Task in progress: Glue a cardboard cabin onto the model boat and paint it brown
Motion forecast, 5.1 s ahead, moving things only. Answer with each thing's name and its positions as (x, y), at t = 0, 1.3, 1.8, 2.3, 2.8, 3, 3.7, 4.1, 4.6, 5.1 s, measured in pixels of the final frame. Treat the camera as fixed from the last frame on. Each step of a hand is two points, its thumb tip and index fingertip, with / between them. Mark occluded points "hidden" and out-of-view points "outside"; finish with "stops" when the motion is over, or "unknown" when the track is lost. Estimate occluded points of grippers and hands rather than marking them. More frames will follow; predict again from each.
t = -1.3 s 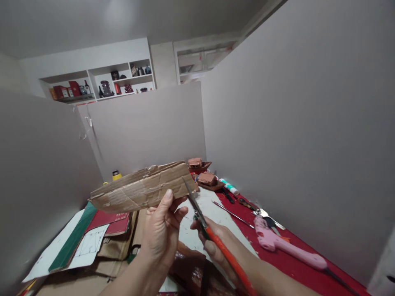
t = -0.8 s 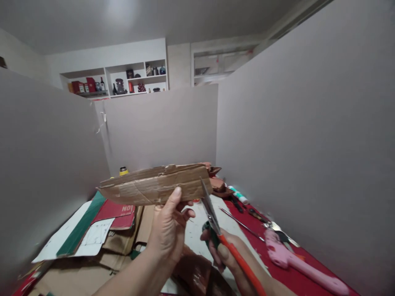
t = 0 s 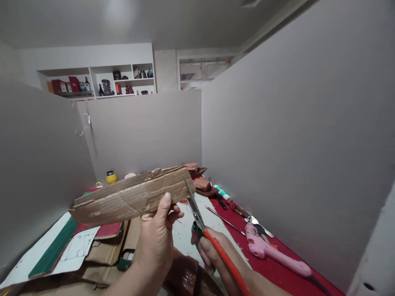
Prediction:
long cardboard strip: (133, 197) (143, 202) (141, 199) (120, 189) (128, 192) (137, 194) (136, 195) (143, 200) (150, 204) (105, 184)
scissors with orange and green handles: (202, 229) (206, 223) (201, 221) (204, 222) (196, 232) (198, 231) (199, 230) (203, 226) (205, 221) (209, 212)
left hand: (171, 194)/(167, 196) (184, 204)/(181, 206) (179, 200)/(176, 203) (161, 186)/(159, 192) (169, 192)/(167, 196) (176, 196)/(175, 200) (176, 196)/(172, 200) (191, 205)/(185, 210) (192, 208)/(191, 214) (141, 205)/(137, 210)
right hand: (199, 238)/(200, 250) (202, 229)/(202, 245) (198, 220)/(198, 244) (201, 225)/(197, 239) (190, 243)/(192, 242) (194, 243)/(189, 239) (194, 238)/(202, 252) (198, 234)/(201, 246) (201, 222)/(199, 243) (204, 209)/(206, 234)

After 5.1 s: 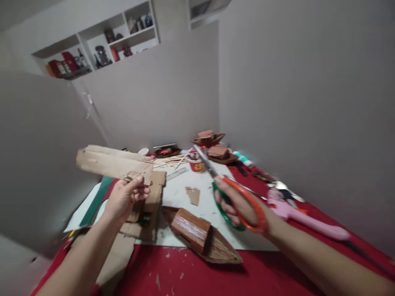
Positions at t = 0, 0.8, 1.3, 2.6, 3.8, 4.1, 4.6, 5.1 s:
long cardboard strip: (115, 164) (96, 198) stops
scissors with orange and green handles: (221, 181) (225, 175) (227, 170) (212, 194) (210, 193) (210, 192) (213, 185) (213, 185)
small green-backed cardboard rectangle: (195, 197) (195, 197) (204, 186) (177, 165) (176, 166) (178, 166) (171, 168) (167, 167)
left hand: (148, 179)/(146, 184) (156, 185)/(156, 184) (204, 195)/(199, 188) (175, 164)/(173, 167) (180, 169)/(177, 171) (181, 168)/(176, 172) (172, 164)/(172, 160) (164, 161)/(161, 157)
right hand: (215, 178)/(217, 201) (216, 179)/(219, 195) (214, 174)/(230, 186) (209, 213)/(213, 202) (204, 204)/(224, 205) (204, 200)/(221, 204) (208, 188)/(223, 198) (207, 191)/(224, 198)

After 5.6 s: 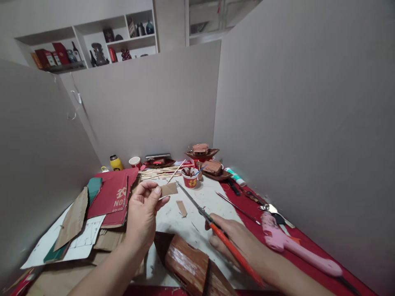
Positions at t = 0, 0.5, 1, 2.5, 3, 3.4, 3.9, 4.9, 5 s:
small green-backed cardboard rectangle: (169, 189) (176, 193) (176, 197) (183, 213) (210, 222) (211, 223) (213, 224) (212, 226) (211, 228)
left hand: (162, 187)/(156, 186) (170, 191)/(164, 192) (181, 196)/(175, 195) (188, 214)/(193, 208) (189, 233)/(211, 224) (190, 236)/(212, 226) (192, 241)/(211, 224) (203, 235)/(212, 223) (208, 236)/(214, 228)
right hand: (205, 235)/(213, 237) (207, 241)/(215, 246) (209, 243)/(218, 253) (211, 218)/(211, 227) (219, 227)/(218, 236) (220, 226)/(220, 233) (221, 222)/(218, 234) (214, 226)/(216, 234) (211, 229)/(215, 237)

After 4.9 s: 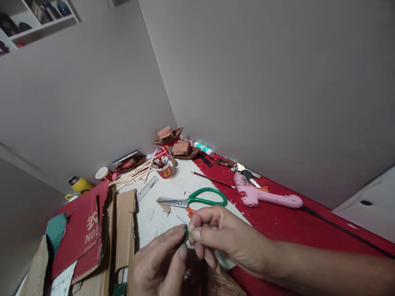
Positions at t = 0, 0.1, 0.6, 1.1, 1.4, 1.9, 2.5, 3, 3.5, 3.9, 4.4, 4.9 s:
small green-backed cardboard rectangle: (186, 234) (187, 236) (187, 241) (185, 243) (183, 244) (188, 242) (187, 244) (187, 245) (184, 238) (180, 230) (178, 233) (176, 239)
left hand: (181, 248)/(185, 231) (186, 247)/(189, 234) (190, 248)/(186, 242) (189, 249)/(180, 237) (184, 250)/(181, 238) (190, 249)/(184, 236) (189, 258)/(199, 250) (188, 258)/(204, 253) (184, 256)/(182, 226) (182, 249)/(185, 235) (166, 232)/(177, 247) (172, 237)/(171, 236)
right hand: (186, 237)/(193, 241) (185, 241)/(193, 244) (183, 245)/(193, 249) (185, 249)/(192, 248) (182, 251)/(191, 244) (184, 243)/(193, 245) (192, 254)/(197, 264) (192, 255)/(197, 267) (187, 238)/(195, 237) (191, 221)/(197, 225) (184, 222)/(194, 225) (182, 256)/(193, 251)

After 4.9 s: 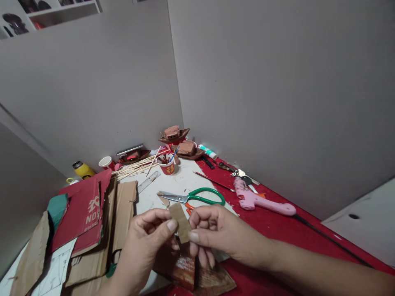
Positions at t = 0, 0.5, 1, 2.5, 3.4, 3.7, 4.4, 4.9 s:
small green-backed cardboard rectangle: (180, 223) (179, 228) (185, 228) (191, 251) (194, 242) (188, 242) (178, 229) (181, 232)
left hand: (177, 221)/(175, 221) (181, 227)/(181, 209) (187, 239)/(193, 215) (198, 273)/(203, 239) (206, 254)/(208, 233) (189, 238)/(192, 222) (176, 219)/(180, 213) (180, 221)/(185, 217)
right hand: (186, 236)/(193, 236) (186, 224)/(191, 232) (186, 238)/(193, 235) (187, 254)/(187, 254) (202, 241)/(203, 250) (201, 230)/(202, 239) (198, 250)/(191, 252) (199, 256)/(195, 265)

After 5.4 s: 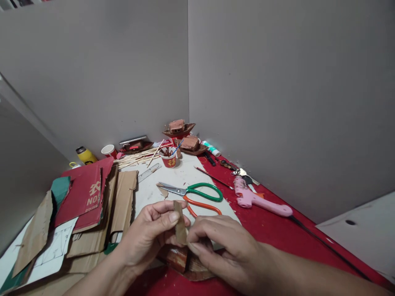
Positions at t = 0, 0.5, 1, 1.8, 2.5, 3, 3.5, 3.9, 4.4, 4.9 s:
small green-backed cardboard rectangle: (180, 224) (175, 217) (178, 219) (172, 216) (188, 228) (186, 226) (192, 222) (196, 229) (189, 229) (188, 227)
left hand: (181, 215)/(187, 206) (175, 207)/(175, 198) (178, 212)/(171, 199) (173, 207)/(162, 207) (182, 235)/(182, 247) (177, 235)/(186, 232) (185, 239)/(192, 237) (196, 240)/(191, 239) (189, 233)/(187, 245) (180, 239)/(190, 235)
right hand: (194, 240)/(197, 253) (198, 234)/(199, 244) (192, 240)/(187, 243) (185, 230)/(189, 235) (194, 218)/(195, 236) (195, 218)/(194, 232) (196, 217)/(200, 227) (199, 229)/(205, 242) (196, 237)/(203, 253) (191, 238)/(202, 247)

